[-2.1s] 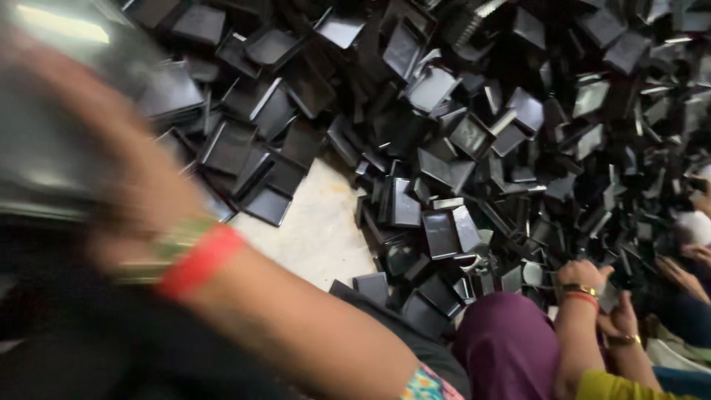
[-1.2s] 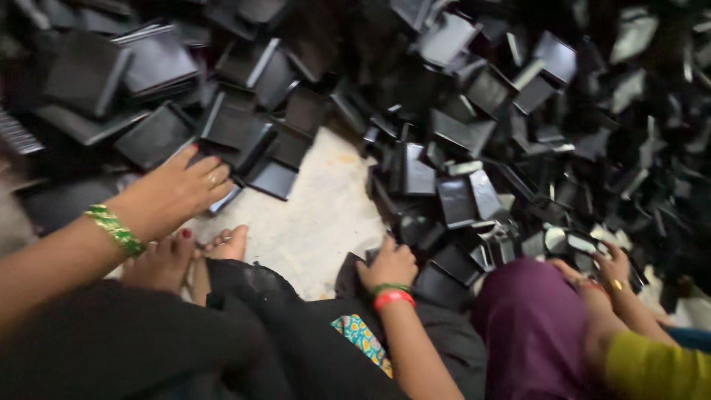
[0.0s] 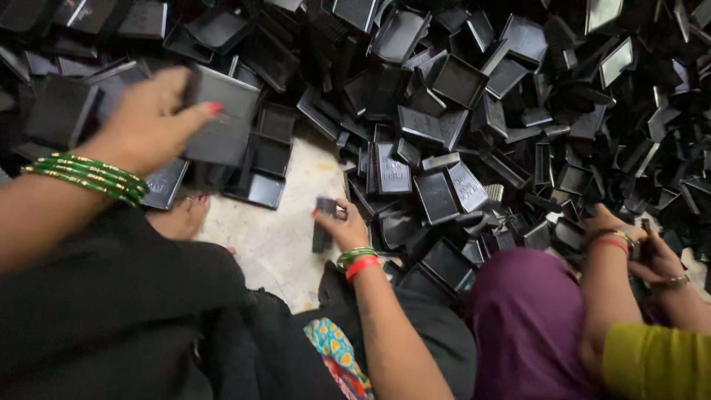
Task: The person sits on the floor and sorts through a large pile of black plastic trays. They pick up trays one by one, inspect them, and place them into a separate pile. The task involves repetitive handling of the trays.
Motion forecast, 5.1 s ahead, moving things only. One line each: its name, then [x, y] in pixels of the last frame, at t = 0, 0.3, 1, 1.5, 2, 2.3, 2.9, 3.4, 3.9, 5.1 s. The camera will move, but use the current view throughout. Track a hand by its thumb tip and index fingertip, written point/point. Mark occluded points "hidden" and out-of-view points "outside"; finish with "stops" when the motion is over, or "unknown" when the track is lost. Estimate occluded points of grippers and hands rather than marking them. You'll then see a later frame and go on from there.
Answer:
large black plastic tray: [219, 117] [282, 165] [247, 177] [243, 160] [274, 184] [280, 181] [271, 190] [256, 254] [262, 243] [262, 243]
small black plastic tray: [323, 224] [311, 162] [311, 198] [311, 198] [311, 198] [311, 198] [311, 198] [311, 198] [303, 200] [299, 176]
small black plastic tray: hidden hidden hidden [358, 158] [291, 187] [297, 175] hidden hidden hidden hidden
left hand: [213, 113]/[196, 98] [280, 132]/[249, 132] [255, 167]/[239, 173] [239, 142]/[254, 152] [273, 178]/[278, 166] [278, 182]/[283, 161] [286, 202]/[276, 210] [206, 190]/[177, 166] [91, 113]/[15, 67] [229, 128]/[195, 84]
right hand: [315, 213]/[335, 198] [329, 154]/[299, 143] [317, 164]/[335, 141] [383, 152]/[388, 141] [287, 196]/[295, 165] [296, 192]/[301, 164] [275, 211]/[301, 173] [267, 233]/[291, 227] [302, 222]/[326, 188] [311, 182]/[323, 158]

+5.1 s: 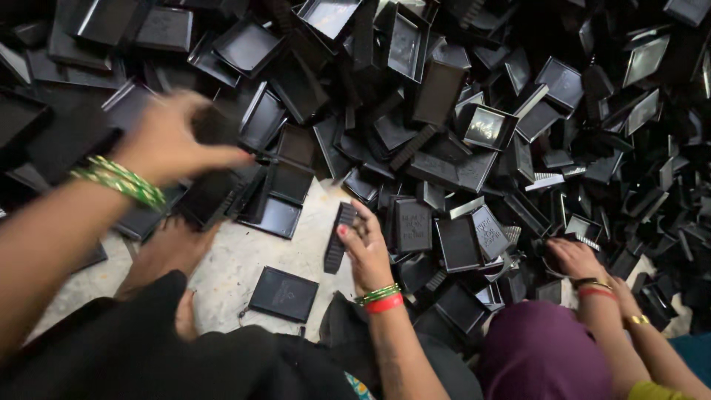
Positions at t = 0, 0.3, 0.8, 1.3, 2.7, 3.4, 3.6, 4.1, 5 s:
small black plastic tray: [339, 237] [324, 233] [325, 238] [286, 295] hidden hidden hidden hidden hidden
large black plastic tray: [217, 124] [303, 226] [312, 227] [285, 295] [286, 334] [286, 334] [286, 334] [286, 334] hidden
large black plastic tray: hidden hidden hidden hidden [197, 174] [241, 194] [236, 177] [261, 225] hidden
small black plastic tray: hidden hidden hidden hidden [245, 184] [258, 174] [250, 169] hidden hidden
left hand: [255, 162]/[219, 107] [316, 229]/[315, 197] [316, 234]/[317, 195] [271, 273]/[252, 242] [190, 107]/[211, 145] [236, 171]/[252, 162] [238, 165]/[255, 161] [258, 225]/[244, 220] [224, 171]/[243, 155]
right hand: [338, 222]/[349, 192] [328, 220]/[330, 181] [341, 222]/[329, 192] [285, 292]/[297, 288] [252, 186]/[267, 163] [246, 164]/[258, 131] [227, 170]/[252, 124] [260, 230]/[260, 205] [240, 163]/[236, 148]

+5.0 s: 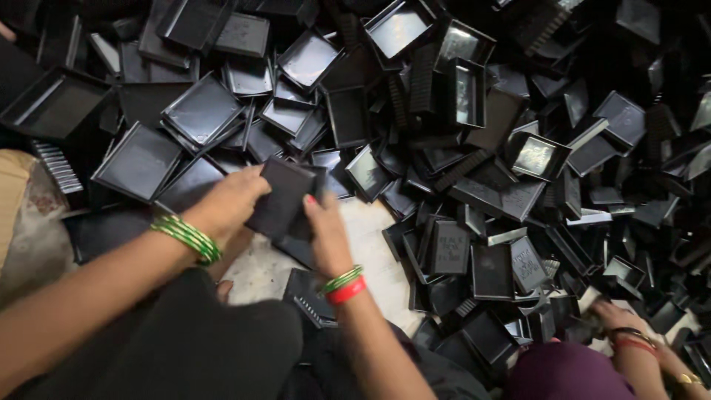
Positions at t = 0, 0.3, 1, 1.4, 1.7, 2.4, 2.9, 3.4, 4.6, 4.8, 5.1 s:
large black plastic tray: [280, 198] [293, 195] [293, 204] [286, 203] [289, 233] hidden hidden hidden hidden hidden hidden
small black plastic tray: [315, 194] [324, 190] [311, 193] [298, 194] hidden hidden hidden hidden hidden hidden hidden
large black plastic tray: hidden hidden hidden hidden [287, 182] [287, 190] [295, 237] [274, 214] [301, 235] [295, 303] hidden
small black plastic tray: hidden hidden hidden hidden hidden [295, 243] [327, 210] [300, 193] hidden hidden hidden
left hand: [277, 175]/[295, 162] [294, 188]/[299, 179] [286, 208]/[302, 182] [287, 208]/[305, 191] [286, 225]/[294, 222] [290, 202]/[267, 175] [311, 214]/[290, 209] [278, 184]/[290, 185] [285, 230]/[282, 238] [269, 263]/[248, 258] [175, 176]/[129, 131]
right hand: [297, 172]/[293, 156] [323, 186]/[315, 152] [307, 203]/[318, 161] [290, 212]/[312, 167] [312, 213]/[321, 187] [297, 221]/[314, 208] [324, 203]/[350, 186] [316, 201]/[309, 172] [308, 219]/[312, 223] [292, 283]/[305, 282] [308, 198]/[329, 177]

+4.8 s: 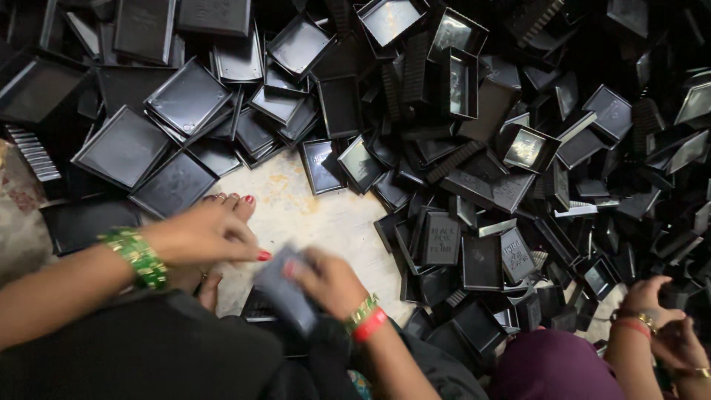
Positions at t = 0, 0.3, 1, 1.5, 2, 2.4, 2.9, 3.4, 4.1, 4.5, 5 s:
large black plastic tray: [122, 150] [133, 138] [288, 198] [283, 209] [284, 213] [275, 210] [291, 212] [289, 212] [303, 347] stops
small black plastic tray: [322, 167] [322, 167] [312, 201] [306, 209] [308, 216] [306, 205] [310, 196] hidden hidden hidden hidden
large black plastic tray: hidden hidden [114, 141] [114, 141] [114, 141] [114, 141] [114, 141] [114, 141] [114, 141] [107, 123] [288, 200]
small black plastic tray: hidden hidden hidden hidden hidden hidden hidden hidden hidden [355, 162] [350, 180]
left hand: [260, 252]/[239, 247] [163, 163]/[113, 116] [285, 192]/[301, 183] [286, 208]/[300, 190] [290, 220]/[292, 192] [282, 220]/[287, 189] [288, 227]/[300, 185] [287, 214]/[293, 214] [157, 166]/[72, 115] [157, 134]/[74, 79] [269, 216]/[270, 160]
right hand: [284, 272]/[296, 271] [299, 187]/[320, 167] [345, 181]/[320, 173] [322, 184]/[295, 183] [322, 194]/[290, 181] [325, 191]/[311, 161] [323, 196]/[317, 157] [331, 192]/[304, 179] [333, 193]/[355, 164] [344, 176]/[364, 126] [331, 198]/[357, 158]

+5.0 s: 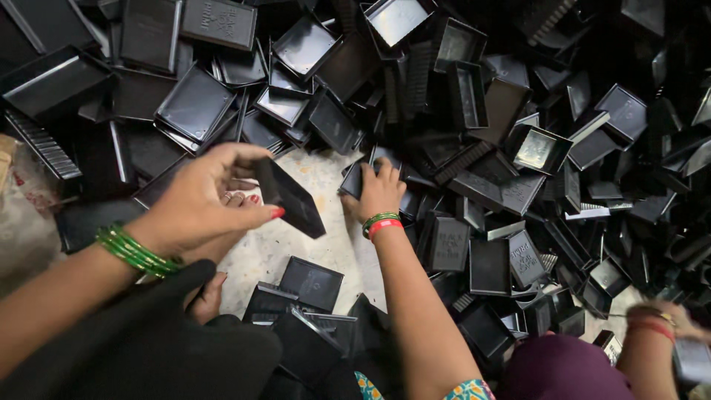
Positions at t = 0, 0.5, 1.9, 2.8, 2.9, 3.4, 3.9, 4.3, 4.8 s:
large black plastic tray: [291, 198] [276, 219] [350, 285] [350, 285] [350, 285] [350, 285] [350, 285] [350, 285] hidden
small black plastic tray: [355, 180] [294, 216] hidden hidden hidden hidden hidden hidden hidden
small black plastic tray: hidden [363, 186] [363, 186] [349, 221] [354, 228] [315, 228] [345, 223] [345, 223] hidden
large black plastic tray: hidden hidden hidden hidden [153, 156] [257, 143] [298, 207] [310, 196] [372, 230]
small black plastic tray: hidden hidden hidden hidden hidden hidden [445, 218] [474, 231] [398, 224]
left hand: [273, 214]/[274, 159] [260, 208]/[275, 171] [192, 166]/[161, 151] [156, 160]/[153, 126] [155, 149]/[142, 115] [276, 119]/[253, 103] [316, 208]/[305, 188] [326, 187]/[312, 177] [395, 209]/[386, 216]
right hand: [337, 197]/[363, 158] [290, 223]/[289, 174] [340, 215]/[361, 204] [368, 203]/[375, 199] [357, 206]/[377, 189] [302, 236]/[313, 186] [422, 229]/[450, 207] [500, 225]/[509, 220] [438, 208]/[433, 190]

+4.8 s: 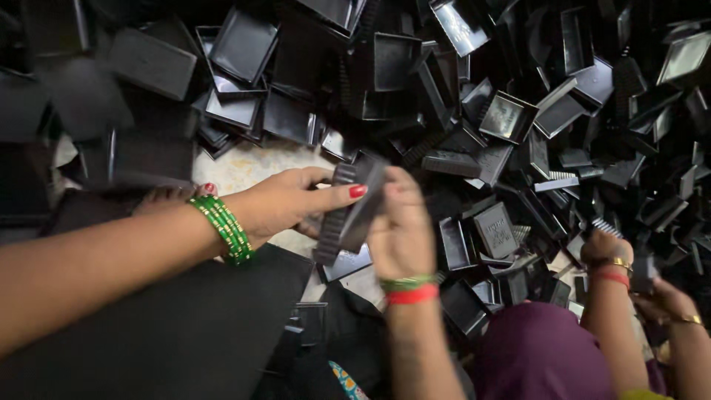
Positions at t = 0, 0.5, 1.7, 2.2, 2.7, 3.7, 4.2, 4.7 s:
large black plastic tray: [334, 213] [309, 219] [319, 227] [326, 223] [322, 232] [314, 276] stops
small black plastic tray: [362, 206] [347, 220] [338, 214] [343, 211] hidden hidden hidden hidden
large black plastic tray: hidden hidden hidden hidden hidden [231, 232] [210, 235] [187, 240]
small black plastic tray: [244, 47] [244, 47] [244, 47] [244, 47] [244, 47] [244, 47] [244, 47] [283, 65]
left hand: [351, 189]/[348, 198] [327, 206]/[316, 192] [325, 239]/[314, 190] [328, 243]/[323, 178] [337, 234]/[336, 215] [222, 220]/[217, 211] [204, 219]/[187, 183] [182, 271]/[208, 181]
right hand: [401, 186]/[396, 168] [362, 184]/[339, 165] [338, 211]/[339, 173] [347, 211]/[353, 166] [360, 206]/[336, 173] [300, 217]/[308, 196] [223, 101]/[242, 76] [302, 77]/[318, 54]

